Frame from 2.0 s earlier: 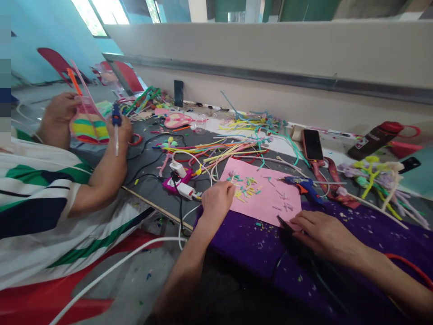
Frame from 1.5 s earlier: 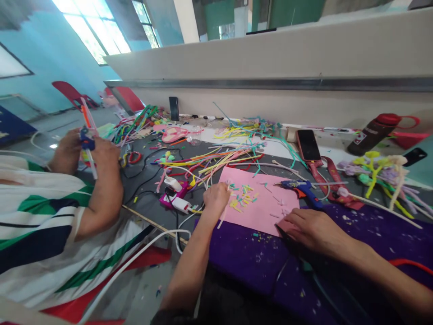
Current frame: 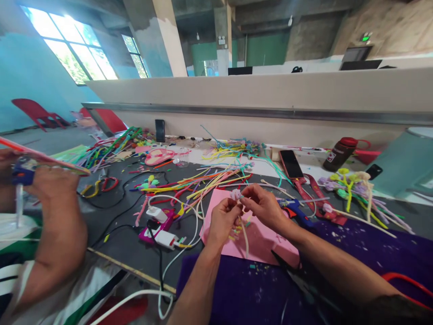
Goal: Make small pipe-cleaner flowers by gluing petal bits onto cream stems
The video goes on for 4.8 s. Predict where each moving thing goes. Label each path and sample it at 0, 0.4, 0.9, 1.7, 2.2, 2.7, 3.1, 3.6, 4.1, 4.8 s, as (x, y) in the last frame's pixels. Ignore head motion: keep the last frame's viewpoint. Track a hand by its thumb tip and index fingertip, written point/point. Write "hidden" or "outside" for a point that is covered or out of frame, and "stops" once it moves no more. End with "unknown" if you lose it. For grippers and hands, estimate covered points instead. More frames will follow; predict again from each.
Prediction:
cream pipe-cleaner stem with lilac flower head: (242, 222) (235, 224) (242, 221) (247, 230) (241, 222) (239, 222) (244, 224) (245, 227) (244, 230) (246, 233)
left hand: (243, 204)/(238, 209) (232, 201)/(230, 205) (233, 203)/(235, 203) (242, 207)/(243, 213) (236, 204)/(237, 209) (238, 207)/(237, 206) (234, 203)/(237, 201) (238, 206)/(238, 206) stops
right hand: (242, 200)/(242, 199) (248, 198)/(248, 202) (245, 205)/(242, 206) (246, 205)/(243, 209) (247, 204)/(249, 211) (239, 214)/(237, 215) (241, 209)/(242, 216) (240, 213)/(241, 220) stops

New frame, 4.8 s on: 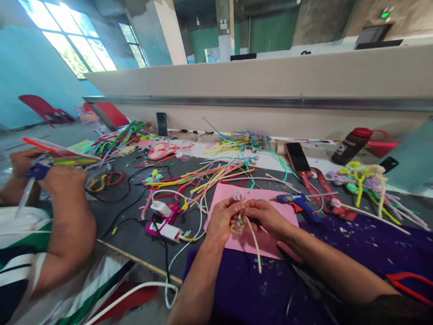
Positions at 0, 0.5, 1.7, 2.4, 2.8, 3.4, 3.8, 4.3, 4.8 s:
cream pipe-cleaner stem with lilac flower head: (251, 228) (256, 228) (260, 226) (259, 230) (252, 227) (241, 211) (247, 227) (248, 224) (245, 221)
left hand: (244, 204)/(243, 204) (243, 203)/(245, 200) (230, 195)/(228, 213) (243, 201)/(245, 201) (245, 204)/(245, 203) (243, 206)/(240, 205) (244, 207)/(241, 205) (242, 202)/(244, 204) (242, 202)/(240, 205)
right hand: (243, 210)/(245, 218) (247, 205)/(246, 214) (251, 206)/(252, 212) (249, 211)/(248, 215) (245, 211)/(245, 216) stops

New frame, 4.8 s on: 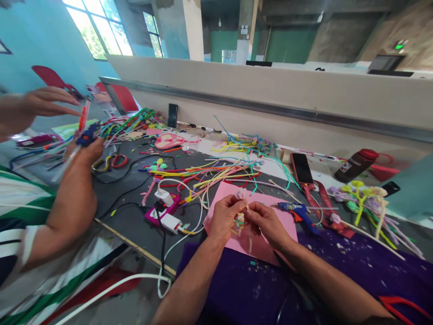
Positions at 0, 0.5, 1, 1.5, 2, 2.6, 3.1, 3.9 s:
cream pipe-cleaner stem with lilac flower head: (248, 221) (256, 225) (263, 225) (269, 223) (267, 225) (267, 223) (290, 202) (268, 218)
left hand: (247, 202)/(244, 205) (249, 201)/(251, 212) (245, 201)/(243, 209) (232, 192)/(234, 187) (248, 205)/(244, 207) (236, 194)/(236, 208) (270, 245)/(278, 244) (252, 203)/(253, 202)
right hand: (247, 209)/(246, 218) (253, 206)/(249, 213) (258, 203)/(254, 210) (263, 201)/(262, 209) (260, 202)/(259, 212) (261, 202)/(260, 211) (289, 186)/(285, 194) (263, 202)/(259, 210)

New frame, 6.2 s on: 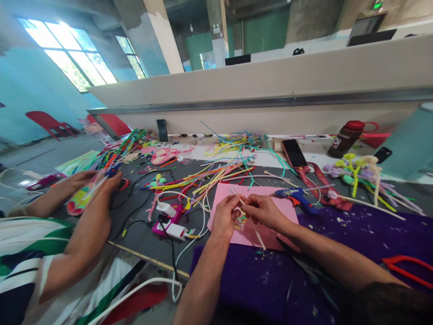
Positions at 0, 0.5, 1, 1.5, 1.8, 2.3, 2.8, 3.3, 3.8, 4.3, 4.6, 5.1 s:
cream pipe-cleaner stem with lilac flower head: (249, 218) (249, 219) (248, 217) (248, 215) (249, 215) (248, 219) (244, 211) (243, 217) (242, 216) (242, 218) (240, 221) (238, 224)
right hand: (242, 207)/(247, 212) (242, 209)/(246, 213) (241, 210)/(246, 212) (240, 211)/(245, 213) (242, 207)/(246, 214) (241, 208)/(243, 217) (243, 206)/(243, 216) (241, 209)/(239, 218) (240, 210)/(242, 218) (270, 187)/(269, 190) (263, 200)/(267, 202) (261, 197)/(260, 200)

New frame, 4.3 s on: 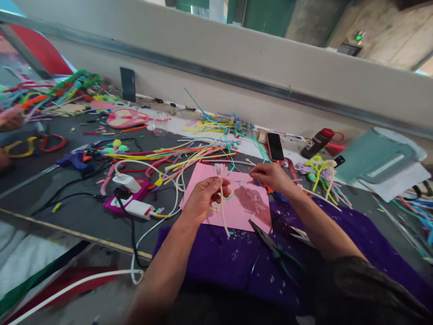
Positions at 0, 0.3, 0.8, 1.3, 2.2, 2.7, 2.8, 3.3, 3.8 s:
cream pipe-cleaner stem with lilac flower head: (222, 200) (220, 203) (218, 206) (224, 200) (225, 211) (225, 207) (226, 207) (222, 203) (224, 202)
left hand: (223, 180)/(229, 184) (224, 180)/(231, 182) (219, 177)/(225, 184) (226, 181)/(224, 183) (233, 187)/(231, 194) (231, 186)/(228, 191) stops
right hand: (252, 174)/(250, 177) (241, 187)/(243, 190) (242, 183)/(240, 186) (234, 179)/(232, 180) (239, 187)/(235, 190) (237, 183)/(234, 186) (238, 186)/(235, 188) (267, 173)/(262, 177) (302, 203)/(299, 205)

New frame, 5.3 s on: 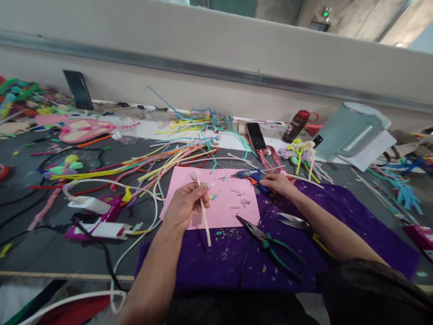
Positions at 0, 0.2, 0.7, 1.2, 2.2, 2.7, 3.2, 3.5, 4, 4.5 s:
cream pipe-cleaner stem with lilac flower head: (202, 209) (201, 210) (200, 213) (195, 216) (190, 209) (194, 211) (188, 219) (186, 220) (191, 216) (192, 217)
blue hot glue gun: (256, 177) (253, 176) (251, 177) (247, 174) (221, 150) (224, 162) (223, 166) (223, 171) (221, 173) (221, 175)
short lilac petal bit: hidden hidden hidden hidden hidden (189, 188) (185, 192) (184, 195) (190, 194) (192, 193)
left hand: (208, 187)/(206, 194) (207, 187)/(205, 195) (203, 187)/(203, 198) (199, 187)/(198, 196) (190, 183)/(192, 191) (188, 186)/(188, 188) (180, 192)/(182, 199) (176, 194)/(181, 202) (184, 193)/(187, 196) (185, 193)/(190, 195)
right hand: (260, 181)/(263, 186) (261, 179)/(264, 186) (255, 186)/(261, 184) (254, 180)/(251, 177) (227, 170)/(225, 163) (227, 182)/(225, 170) (227, 185)/(226, 173) (226, 188)/(226, 179) (224, 189)/(223, 176) (225, 187)/(226, 178)

